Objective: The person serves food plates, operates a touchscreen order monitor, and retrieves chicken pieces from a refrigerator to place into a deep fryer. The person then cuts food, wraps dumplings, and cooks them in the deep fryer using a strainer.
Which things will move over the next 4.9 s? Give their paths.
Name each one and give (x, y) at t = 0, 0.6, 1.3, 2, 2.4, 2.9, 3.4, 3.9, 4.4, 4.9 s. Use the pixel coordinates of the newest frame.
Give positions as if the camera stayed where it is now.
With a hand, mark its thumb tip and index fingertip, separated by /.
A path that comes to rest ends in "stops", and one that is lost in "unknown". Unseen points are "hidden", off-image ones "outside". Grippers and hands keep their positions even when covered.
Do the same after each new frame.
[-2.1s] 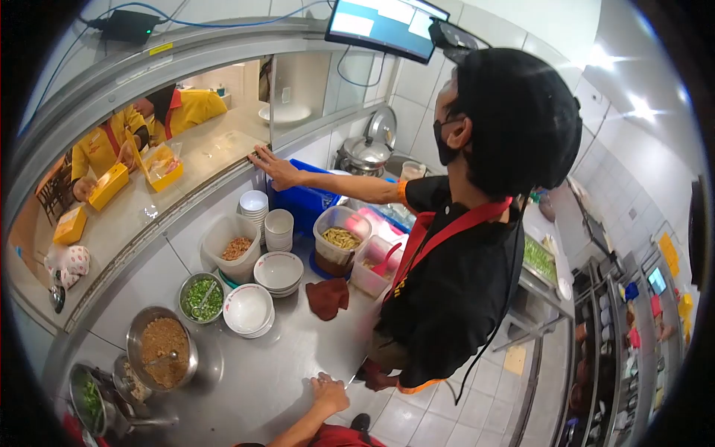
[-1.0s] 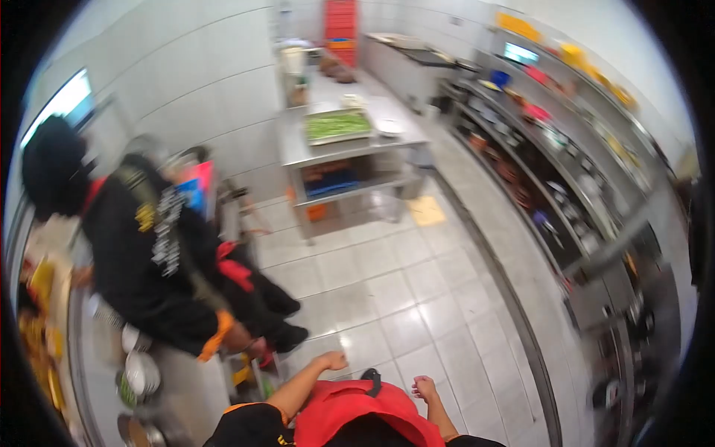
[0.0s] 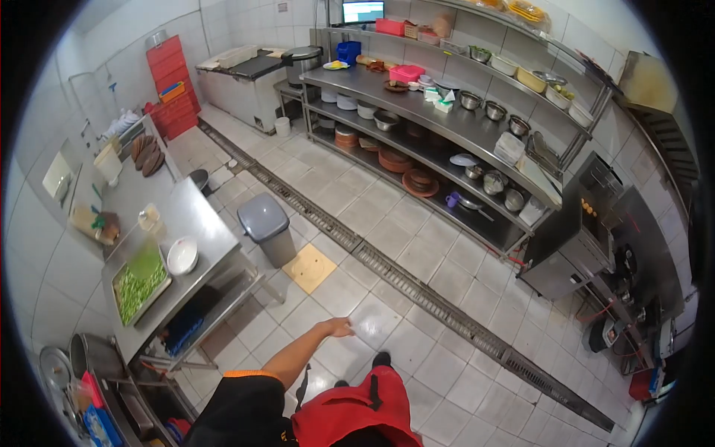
left hand: (353, 337)/(347, 328) (338, 266)/(326, 273) (357, 111)/(351, 114) (344, 96)/(337, 103) (347, 91)/(338, 95) stops
right hand: (408, 427)/(405, 429) (448, 261)/(448, 265) (406, 136)/(405, 138) (364, 33)/(362, 30) (364, 23)/(363, 20) (363, 23)/(365, 18) (362, 20)/(365, 15) (360, 21)/(363, 16) (354, 28)/(354, 24) (354, 28)/(355, 25)

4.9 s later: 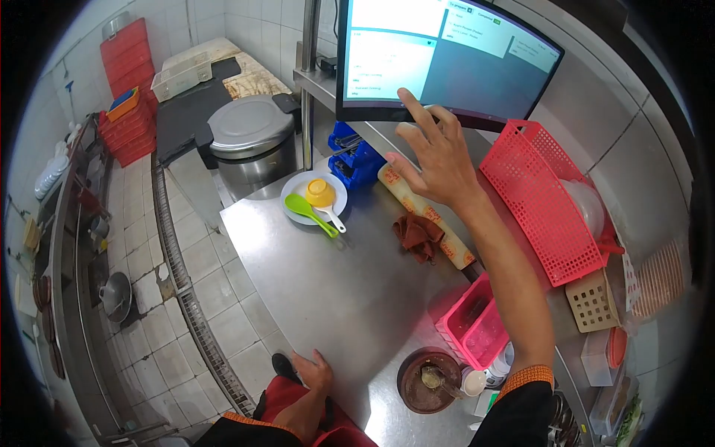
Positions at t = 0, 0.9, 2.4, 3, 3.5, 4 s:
left hand: (315, 353)/(292, 352) (316, 352)/(291, 353) (373, 446)/(368, 435) outside outside unknown
right hand: (397, 155)/(407, 136) (420, 131)/(435, 115) outside outside outside unknown

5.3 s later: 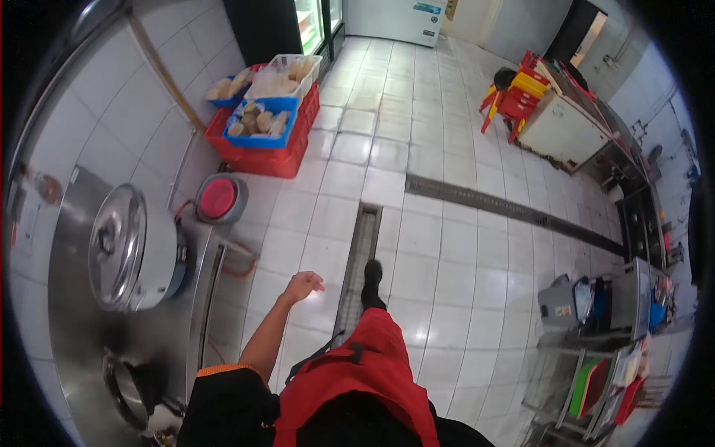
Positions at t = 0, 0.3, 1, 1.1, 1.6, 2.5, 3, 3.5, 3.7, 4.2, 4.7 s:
glass refrigerator door: (309, 25) (309, 25) (309, 25) outside outside outside outside stops
left hand: (316, 282)/(319, 284) (308, 251)/(311, 249) (298, 104)/(299, 108) (304, 91)/(305, 95) (314, 47)/(315, 53) outside outside outside outside outside outside
right hand: (414, 406)/(414, 407) (434, 222)/(438, 225) (302, 16)/(297, 12) (294, 13)/(289, 10) (300, 10)/(295, 10) (324, 8)/(325, 11) outside outside outside outside outside

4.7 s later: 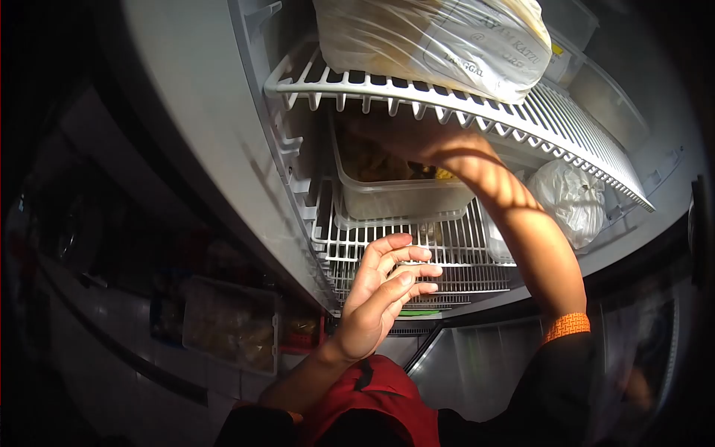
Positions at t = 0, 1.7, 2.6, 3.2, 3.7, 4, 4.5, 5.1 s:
pair of yellow chicken wing pieces: hidden (378, 269) (374, 272) (356, 272) (340, 286) (339, 287) (341, 297) (301, 405)
thick yellow marinated chicken piece: hidden hidden hidden hidden hidden hidden (428, 237) (252, 401)
left hand: (405, 276)/(411, 239) (308, 252)/(391, 235) (334, 262)/(388, 237) (305, 290)/(359, 238) (296, 307)/(352, 250) (295, 307)/(355, 252) (310, 309)/(367, 271) (225, 371)/(273, 371)
right hand: (389, 114)/(389, 100) (387, 180)/(379, 168) (462, 174)/(451, 170) (453, 159)/(463, 142) (501, 158)/(498, 135) (513, 130)/(519, 113) (443, 259)/(486, 180) (263, 443)/(274, 437)

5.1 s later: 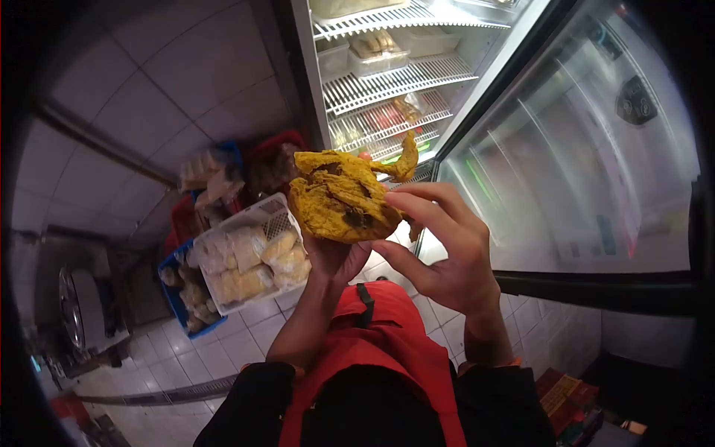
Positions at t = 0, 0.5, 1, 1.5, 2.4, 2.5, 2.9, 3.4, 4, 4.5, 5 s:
pair of yellow chicken wing pieces: (391, 173) (341, 341) (306, 372) (299, 346) (245, 431) (240, 443) outside outside (122, 441) (110, 437) (97, 431)
thick yellow marinated chicken piece: (341, 196) (326, 340) (288, 371) (279, 356) (239, 442) outside outside (140, 440) (105, 402) (94, 396) (86, 406)
left hand: (288, 201)/(340, 159) (326, 363)/(324, 301) (299, 393)/(285, 348) (287, 386)/(274, 337) outside/(235, 430) outside/(230, 441) outside/(192, 446) outside/(151, 444) (126, 446)/(123, 440) (111, 440)/(111, 436) (96, 432)/(97, 430)
right hand: (388, 244)/(399, 193) (375, 333)/(360, 324) (330, 354)/(303, 349) (311, 332)/(300, 308) (317, 331)/(311, 328) (341, 305)/(331, 300) outside/(182, 438) (132, 438)/(138, 440) (100, 399)/(103, 399) (91, 394)/(94, 394) (83, 404)/(85, 405)

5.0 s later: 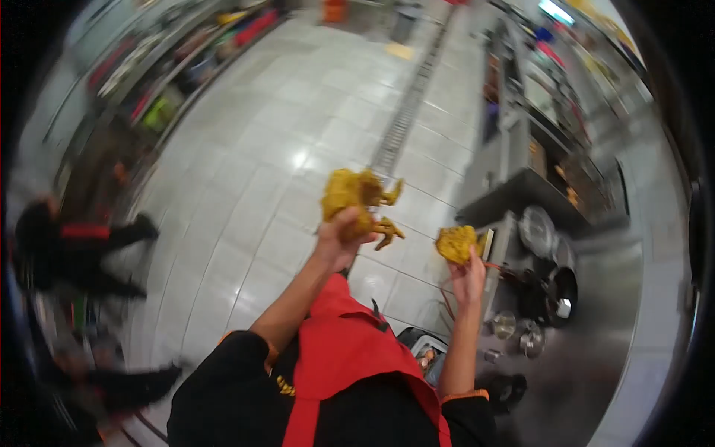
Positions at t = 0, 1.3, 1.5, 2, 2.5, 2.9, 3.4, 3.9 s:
pair of yellow chicken wing pieces: (355, 203) (502, 49) (509, 47) (523, 62) (548, 78) (563, 90) (563, 105) (562, 136)
thick yellow marinated chicken piece: (457, 244) (547, 154) (545, 154) hidden hidden hidden hidden hidden
left hand: (351, 208)/(359, 200) (499, 41)/(503, 51) (507, 40)/(510, 51) (520, 55)/(523, 64) (544, 74)/(548, 85) (560, 87)/(565, 99) (562, 100)/(564, 112) (554, 130)/(549, 141)
right hand: (475, 248)/(466, 240) (549, 155)/(547, 161) (551, 155)/(548, 162) (551, 117)/(549, 120) (546, 76)/(547, 82) (559, 84)/(565, 95) (560, 102)/(560, 106) (565, 138)/(564, 141)

